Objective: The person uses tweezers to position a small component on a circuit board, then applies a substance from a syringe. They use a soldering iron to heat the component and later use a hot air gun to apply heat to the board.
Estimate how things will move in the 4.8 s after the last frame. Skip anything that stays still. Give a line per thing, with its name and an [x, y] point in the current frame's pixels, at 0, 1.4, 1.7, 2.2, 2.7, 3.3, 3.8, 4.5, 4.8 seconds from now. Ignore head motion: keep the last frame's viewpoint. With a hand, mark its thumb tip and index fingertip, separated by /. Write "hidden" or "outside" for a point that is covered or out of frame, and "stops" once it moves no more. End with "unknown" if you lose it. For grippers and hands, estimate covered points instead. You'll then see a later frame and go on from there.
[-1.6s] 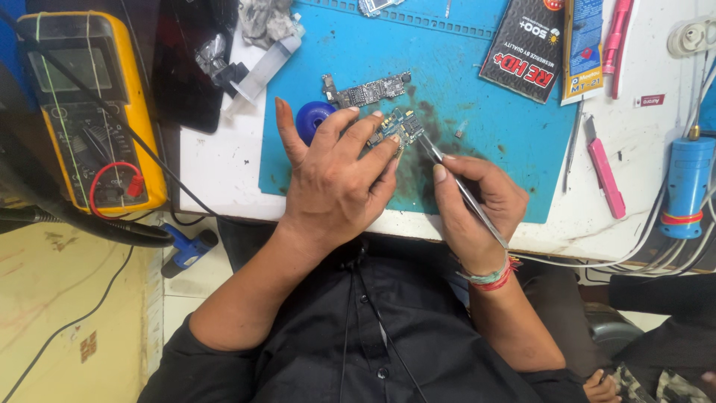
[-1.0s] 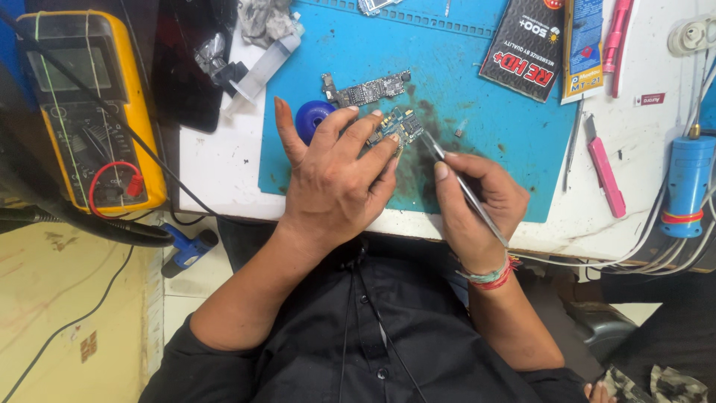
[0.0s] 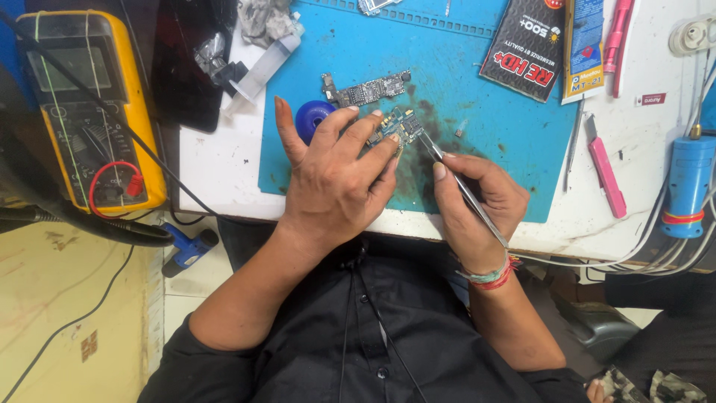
metal tweezers: [463, 189] [466, 187] [460, 194] [459, 194] [460, 194] [461, 191] [462, 192] [464, 198] [490, 213]
left hand: [396, 162]/[394, 141] [374, 154]/[392, 125] [390, 171]/[397, 146] [392, 170]/[398, 146] [391, 169]/[399, 146] [391, 166]/[400, 144] [391, 167]/[399, 144] [401, 178]/[405, 142] [415, 194]/[409, 187]
right hand: [442, 166]/[447, 158] [440, 171]/[455, 152] [433, 172]/[439, 157] [430, 172]/[434, 159] [431, 170]/[435, 159] [431, 170]/[436, 159] [435, 168]/[439, 157] [436, 174]/[441, 166] [464, 187]/[458, 195]

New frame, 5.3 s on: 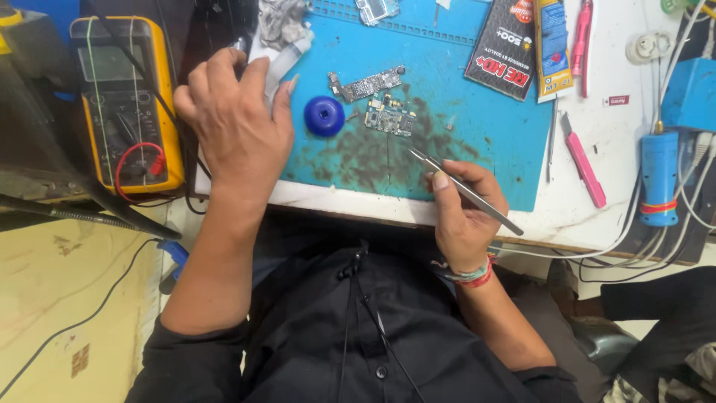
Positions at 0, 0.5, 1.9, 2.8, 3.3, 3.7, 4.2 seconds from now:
metal tweezers: [465, 191] [476, 173] [453, 184] [446, 176] [444, 178] stops
white syringe with green label: [281, 67] [364, 145] [295, 76] stops
left hand: [283, 88]/[262, 66] [354, 156]/[354, 126] [360, 134]/[366, 92] [390, 141]/[389, 114] stops
right hand: [442, 176]/[448, 164] [455, 166]/[456, 154] [437, 171]/[440, 153] [428, 163]/[433, 151] stops

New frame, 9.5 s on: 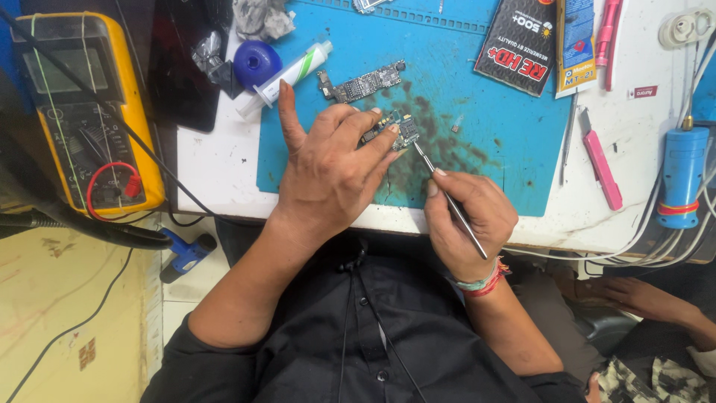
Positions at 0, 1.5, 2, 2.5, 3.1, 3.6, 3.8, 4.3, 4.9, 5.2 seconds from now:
metal tweezers: [450, 200] [467, 192] [481, 140] [481, 123] stops
gray corded soldering iron: hidden hidden hidden hidden [603, 182] [472, 218] [467, 217] [466, 214] stops
left hand: [395, 154]/[394, 127] [379, 154]/[391, 132] [274, 104]/[242, 56] [116, 31]/outside [473, 359]/[500, 290] [384, 179]/[384, 158] [388, 168]/[390, 143] stops
right hand: [434, 185]/[439, 173] [451, 180]/[457, 165] [494, 178]/[514, 161] [493, 187]/[509, 177] [585, 169]/[624, 145] [451, 201]/[462, 183] [441, 194]/[452, 183] stops

